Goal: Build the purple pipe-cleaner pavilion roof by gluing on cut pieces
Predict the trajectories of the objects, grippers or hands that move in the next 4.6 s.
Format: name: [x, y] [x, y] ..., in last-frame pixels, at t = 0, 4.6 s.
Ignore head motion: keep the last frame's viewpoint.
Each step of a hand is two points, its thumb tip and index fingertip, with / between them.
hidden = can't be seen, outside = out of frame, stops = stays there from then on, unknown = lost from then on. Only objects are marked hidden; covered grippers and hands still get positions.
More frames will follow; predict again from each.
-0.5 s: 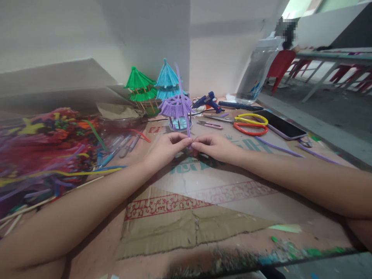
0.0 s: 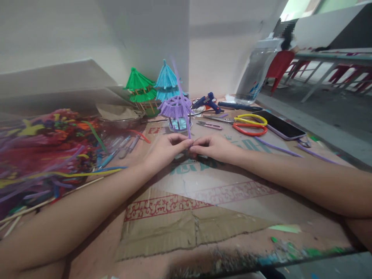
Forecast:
left hand: [194, 142]/[191, 146] [182, 135]/[184, 134]

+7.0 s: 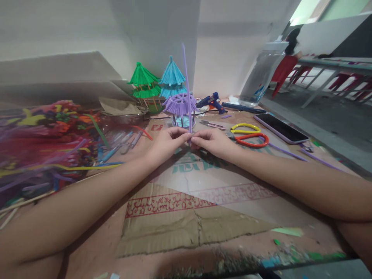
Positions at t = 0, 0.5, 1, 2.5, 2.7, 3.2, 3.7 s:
long purple pipe cleaner: [188, 93] [193, 76] [188, 89] [206, 98] [207, 85] [200, 98] [191, 94]
left hand: [192, 134]/[192, 137] [193, 137]/[193, 140] [192, 135]/[192, 137] [195, 139]/[196, 144] [197, 141]/[198, 144] [196, 139]/[196, 143] [194, 136]/[193, 139]
right hand: [190, 139]/[192, 148] [190, 140]/[192, 149] [190, 139]/[192, 148] [193, 131]/[194, 134] [193, 134]/[196, 137] [193, 133]/[195, 135] [189, 142]/[193, 152]

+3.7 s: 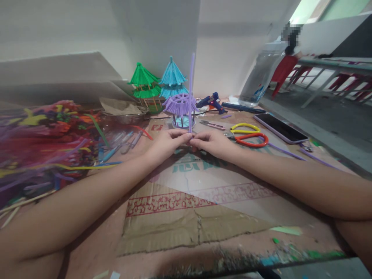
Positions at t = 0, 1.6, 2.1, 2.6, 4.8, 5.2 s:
long purple pipe cleaner: [191, 95] [195, 72] [187, 89] [187, 96] [197, 95] [194, 92]
red and yellow handled scissors: [238, 135] [238, 135] [230, 134] [237, 134] [232, 139] [234, 138]
right hand: [189, 142]/[193, 151] [190, 141]/[192, 149] [218, 132]/[214, 133] [245, 140]/[226, 133] [229, 151]/[220, 144] unknown

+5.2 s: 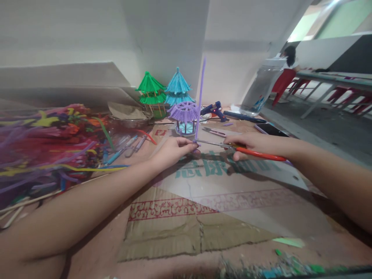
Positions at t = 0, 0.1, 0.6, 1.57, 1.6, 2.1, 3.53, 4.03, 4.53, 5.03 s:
long purple pipe cleaner: [200, 101] [207, 92] [204, 104] [202, 106] [201, 106] [206, 100] [198, 113] [209, 131] stops
left hand: [198, 145]/[199, 150] [198, 145]/[198, 151] [199, 146]/[197, 152] [198, 145]/[198, 150] [198, 145]/[198, 150] [198, 145]/[199, 151] [200, 145]/[198, 150] [195, 153]/[201, 129] [202, 164]/[224, 144] [209, 178]/[228, 150]

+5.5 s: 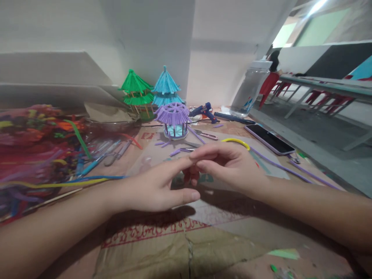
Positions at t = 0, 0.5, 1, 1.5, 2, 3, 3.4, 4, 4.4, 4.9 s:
red and yellow handled scissors: [230, 149] [230, 149] [230, 149] [230, 149] [230, 149] [230, 149] [230, 149] [228, 161] stops
left hand: [200, 194]/[212, 170] [168, 141]/[167, 148] [175, 152]/[180, 144] [199, 189]/[216, 161] [198, 192]/[218, 160] [174, 153]/[175, 148] [173, 152]/[172, 151] [170, 150]/[172, 149] [180, 158]/[189, 142] [186, 169]/[193, 136]
right hand: [195, 165]/[191, 161] [206, 134]/[202, 136] [202, 149]/[199, 142] [194, 171]/[191, 162] [194, 171]/[193, 163] [207, 135]/[207, 139] [202, 152]/[202, 146] [209, 156]/[206, 153] [208, 161]/[206, 159] [205, 157]/[208, 158]

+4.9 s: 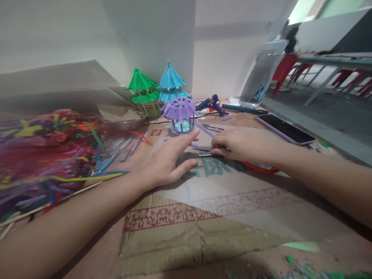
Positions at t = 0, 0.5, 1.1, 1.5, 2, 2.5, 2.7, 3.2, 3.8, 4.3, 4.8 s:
long purple pipe cleaner: [203, 129] [203, 129] [209, 129] [212, 115] [221, 74] [224, 101] [228, 104] [238, 105] [217, 107] [223, 115] [254, 92]
short purple pipe cleaner piece: hidden hidden hidden hidden hidden [179, 152] [180, 154] [195, 152] [196, 150] [197, 152] [198, 154]
left hand: [194, 163]/[200, 130] [195, 159]/[201, 140] [192, 143]/[191, 145] [193, 147]/[196, 143] [193, 154]/[200, 126] [194, 150]/[199, 144] [197, 150]/[200, 152] [200, 153]/[202, 152] [200, 150]/[199, 156] [202, 156]/[205, 152] [201, 157]/[198, 154]
right hand: [213, 151]/[216, 152] [213, 148]/[217, 151] [215, 138]/[218, 138] [220, 124]/[224, 127] [204, 131]/[203, 122] [199, 146]/[198, 148] [198, 146]/[196, 147] [199, 144]/[197, 145] [195, 149]/[198, 146] [198, 144]/[202, 143] [196, 150]/[200, 150]

